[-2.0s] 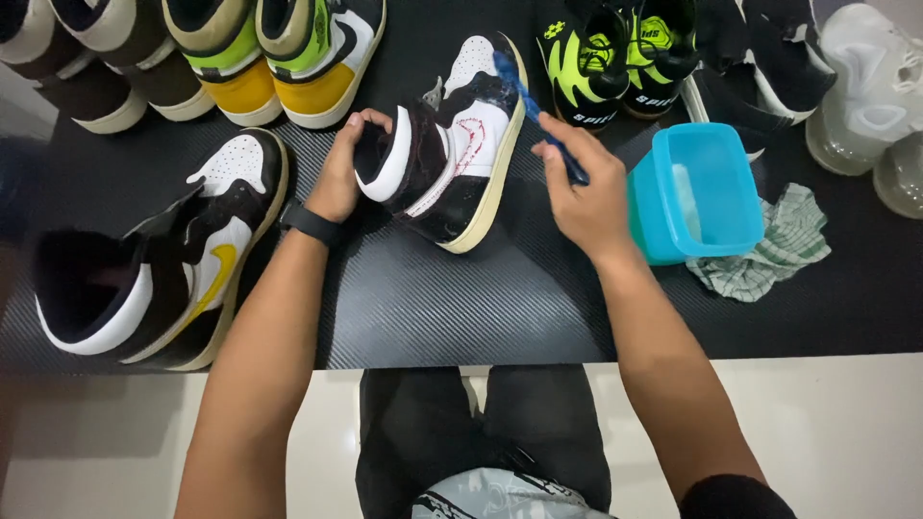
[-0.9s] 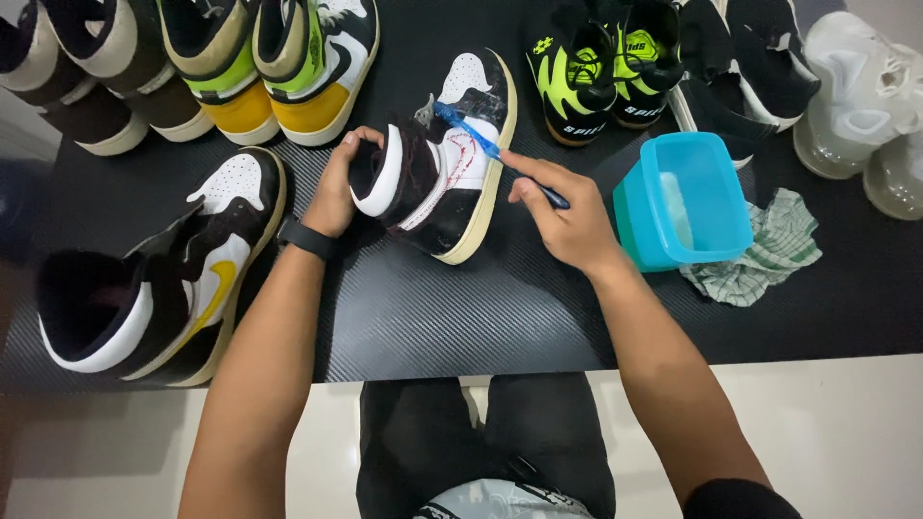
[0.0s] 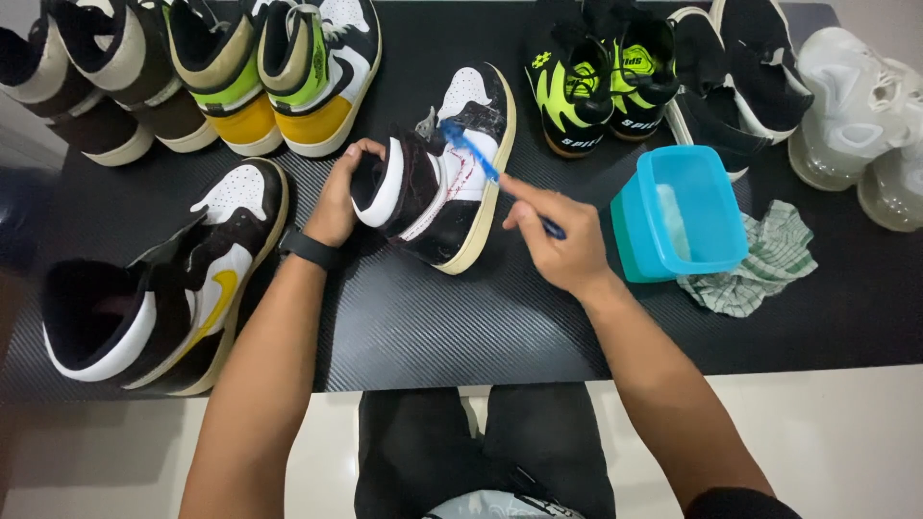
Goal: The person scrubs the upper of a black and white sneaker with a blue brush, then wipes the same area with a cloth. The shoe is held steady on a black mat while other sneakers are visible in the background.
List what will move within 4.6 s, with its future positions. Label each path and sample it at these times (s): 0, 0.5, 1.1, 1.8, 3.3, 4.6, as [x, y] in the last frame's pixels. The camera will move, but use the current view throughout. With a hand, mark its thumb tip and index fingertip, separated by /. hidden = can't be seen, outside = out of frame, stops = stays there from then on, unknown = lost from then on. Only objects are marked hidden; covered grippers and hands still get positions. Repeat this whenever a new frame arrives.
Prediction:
blue toothbrush: [498, 177] [477, 194] [459, 194] [515, 162] [527, 153] [520, 158]
right hand: [520, 202]/[500, 179] [502, 225]/[478, 198] [479, 227]/[453, 198] [536, 186]/[516, 168] [562, 190]/[546, 169] [553, 192]/[531, 158]

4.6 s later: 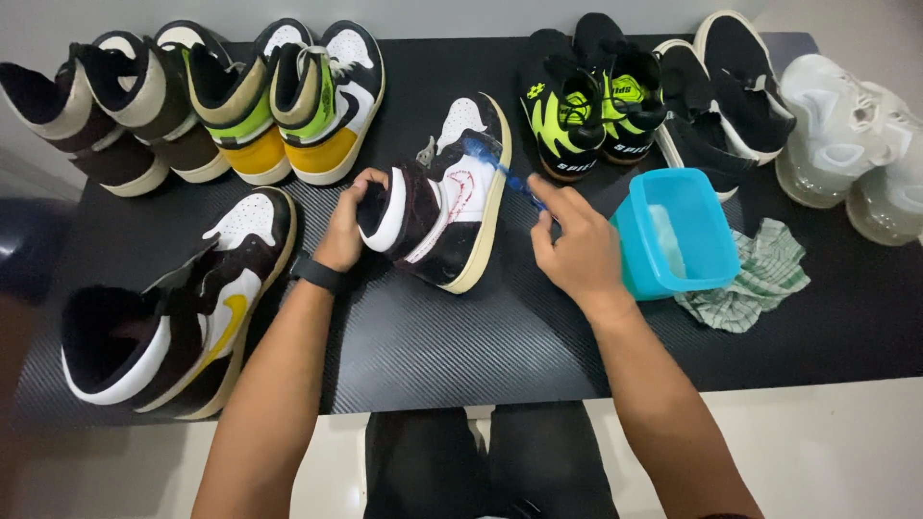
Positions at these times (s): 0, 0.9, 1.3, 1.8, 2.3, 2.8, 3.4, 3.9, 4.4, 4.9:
blue toothbrush: [518, 183] [508, 200] [500, 205] [501, 207] [519, 178] [511, 207] [514, 209] [507, 216] [518, 218] [506, 214]
right hand: [550, 214]/[528, 183] [544, 218]/[520, 202] [530, 223]/[513, 208] [536, 222]/[518, 211] [554, 203]/[537, 188] [543, 220]/[531, 215] [546, 216]/[534, 210] [527, 202]/[526, 219] [532, 199]/[536, 225] [518, 197]/[525, 212]

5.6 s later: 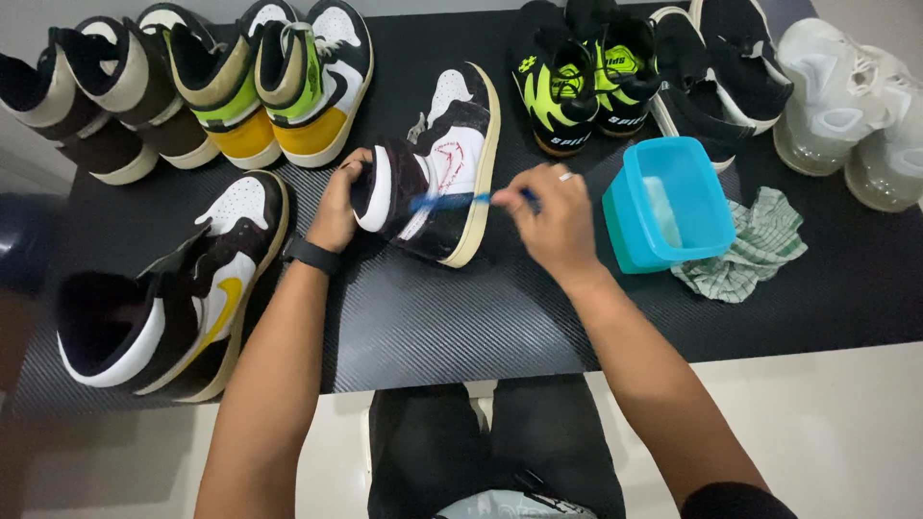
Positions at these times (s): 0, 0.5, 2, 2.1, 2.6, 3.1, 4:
blue toothbrush: [476, 199] [498, 169] [455, 170] [451, 164] [467, 165] [464, 179] [476, 194]
right hand: [492, 193]/[510, 196] [528, 176]/[519, 171] [490, 182]/[476, 170] [486, 178]/[471, 165] [505, 181]/[489, 169] [494, 193]/[483, 182] [514, 195]/[502, 188]

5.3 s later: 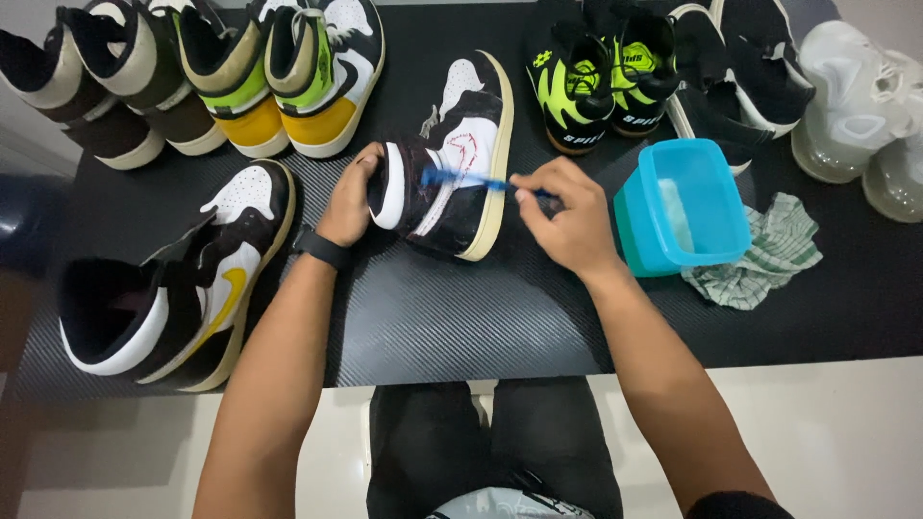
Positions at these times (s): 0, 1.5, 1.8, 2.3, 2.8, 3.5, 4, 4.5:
blue toothbrush: [490, 183] [446, 226] [472, 202] [504, 225] [520, 204] [498, 196] [475, 220] [488, 174]
right hand: [522, 191]/[513, 182] [484, 218]/[476, 217] [507, 201]/[496, 196] [536, 211]/[531, 206] [562, 186]/[550, 186] [519, 181]/[526, 178] [490, 214]/[502, 189] [519, 185]/[507, 180]

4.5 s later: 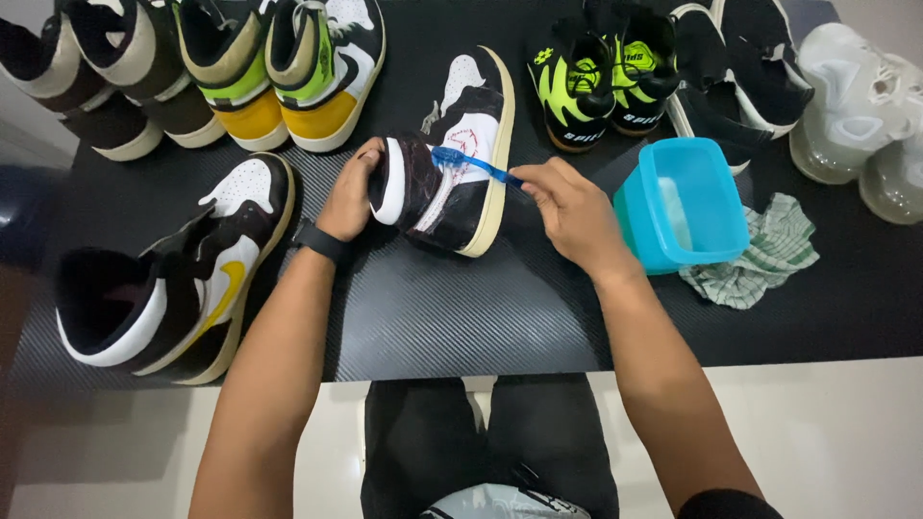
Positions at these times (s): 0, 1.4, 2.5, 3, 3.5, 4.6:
blue toothbrush: [495, 172] [505, 128] [525, 126] [513, 128] [500, 146] [475, 188]
right hand: [525, 182]/[513, 177] [547, 150]/[522, 133] [538, 138]/[532, 133] [530, 142]/[517, 133] [520, 154]/[503, 148] [491, 210]/[478, 205]

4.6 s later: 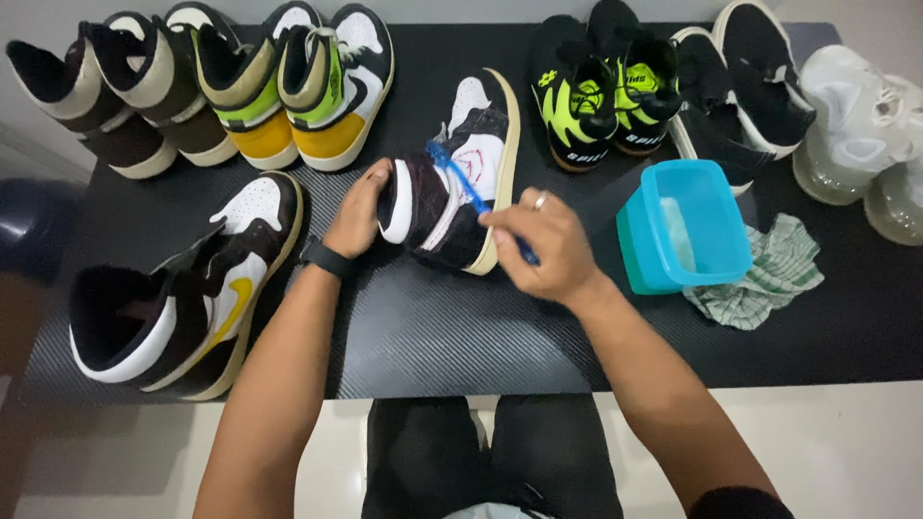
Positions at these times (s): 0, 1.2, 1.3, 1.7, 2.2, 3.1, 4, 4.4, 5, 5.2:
blue toothbrush: [480, 205] [529, 157] [538, 152] [552, 153] [564, 150] [536, 155] [515, 166] [502, 189] [482, 203] [472, 196]
right hand: [495, 226]/[483, 221] [551, 176]/[533, 178] [541, 162]/[548, 167] [571, 154]/[559, 154] [588, 155]/[572, 150] [553, 152]/[541, 155] [520, 179]/[520, 174] [506, 202]/[505, 200] [485, 220]/[487, 220] [480, 218]/[480, 218]

